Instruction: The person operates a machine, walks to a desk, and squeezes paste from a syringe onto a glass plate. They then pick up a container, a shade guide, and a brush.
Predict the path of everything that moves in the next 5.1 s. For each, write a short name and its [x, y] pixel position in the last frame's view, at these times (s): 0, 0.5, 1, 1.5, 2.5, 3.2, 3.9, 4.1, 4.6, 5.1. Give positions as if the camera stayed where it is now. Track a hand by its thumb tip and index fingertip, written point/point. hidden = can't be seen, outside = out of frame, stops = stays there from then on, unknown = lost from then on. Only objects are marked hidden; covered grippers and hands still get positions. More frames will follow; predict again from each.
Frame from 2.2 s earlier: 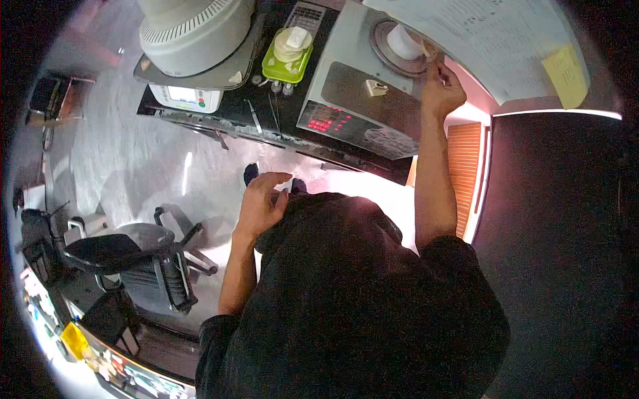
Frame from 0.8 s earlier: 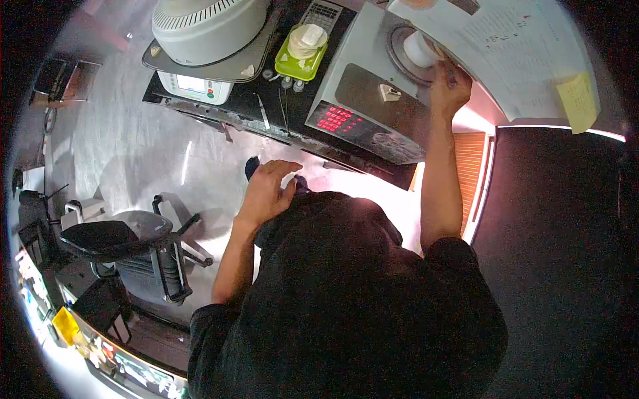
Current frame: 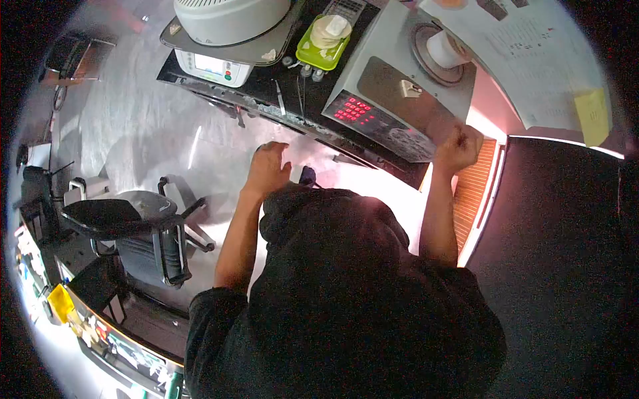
left hand: [286, 165]/[285, 146] [274, 138]/[267, 113] stops
right hand: [455, 122]/[458, 121] [401, 173]/[404, 165] [391, 175]/[393, 168] [390, 176]/[392, 167] [399, 174]/[409, 160] [398, 172]/[407, 158] [401, 173]/[407, 160] stops

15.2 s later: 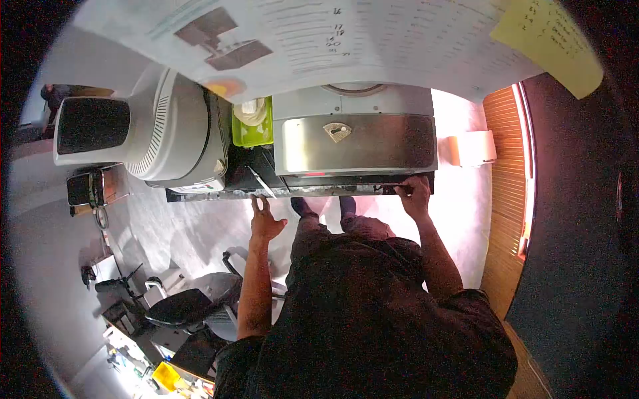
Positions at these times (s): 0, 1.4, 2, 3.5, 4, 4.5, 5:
left hand: [286, 221]/[259, 195] [287, 218]/[260, 193] [285, 218]/[259, 192] [284, 209]/[258, 194] stops
right hand: [397, 188]/[405, 185] [399, 190]/[406, 186] [398, 189]/[406, 186] [398, 195]/[400, 194] [396, 198]/[407, 174] stops

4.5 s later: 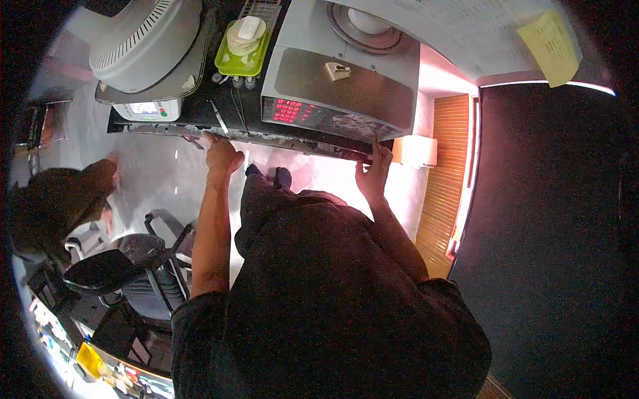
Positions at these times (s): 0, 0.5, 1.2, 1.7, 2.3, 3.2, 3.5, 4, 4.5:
left hand: [238, 153]/[215, 138] [236, 154]/[213, 132] [233, 160]/[212, 138] [231, 160]/[211, 138] [227, 167]/[211, 137] [230, 162]/[211, 135] stops
right hand: [361, 161]/[376, 136] [354, 164]/[370, 137] [344, 184]/[347, 153] [338, 185]/[346, 154] [335, 186]/[345, 154] stops

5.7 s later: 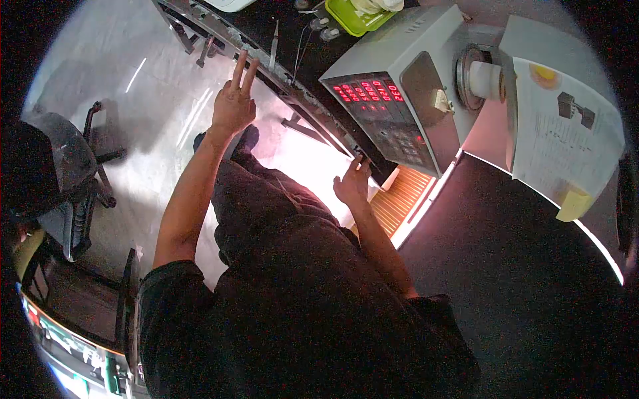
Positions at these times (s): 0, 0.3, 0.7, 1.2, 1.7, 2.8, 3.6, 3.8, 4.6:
left hand: [248, 100]/[255, 58] [249, 100]/[255, 58] [249, 99]/[256, 57] [249, 93]/[254, 56] [242, 93]/[255, 57] [147, 151]/[152, 143] [141, 178]/[141, 175] [163, 179]/[161, 175] [216, 229]/[215, 217]
right hand: [336, 178]/[363, 156] [336, 177]/[363, 156] [337, 179]/[363, 157] [334, 181]/[362, 156] [324, 179]/[362, 157] [265, 242]/[268, 241] [248, 245]/[249, 241] [263, 257]/[262, 251] [247, 284]/[247, 281]

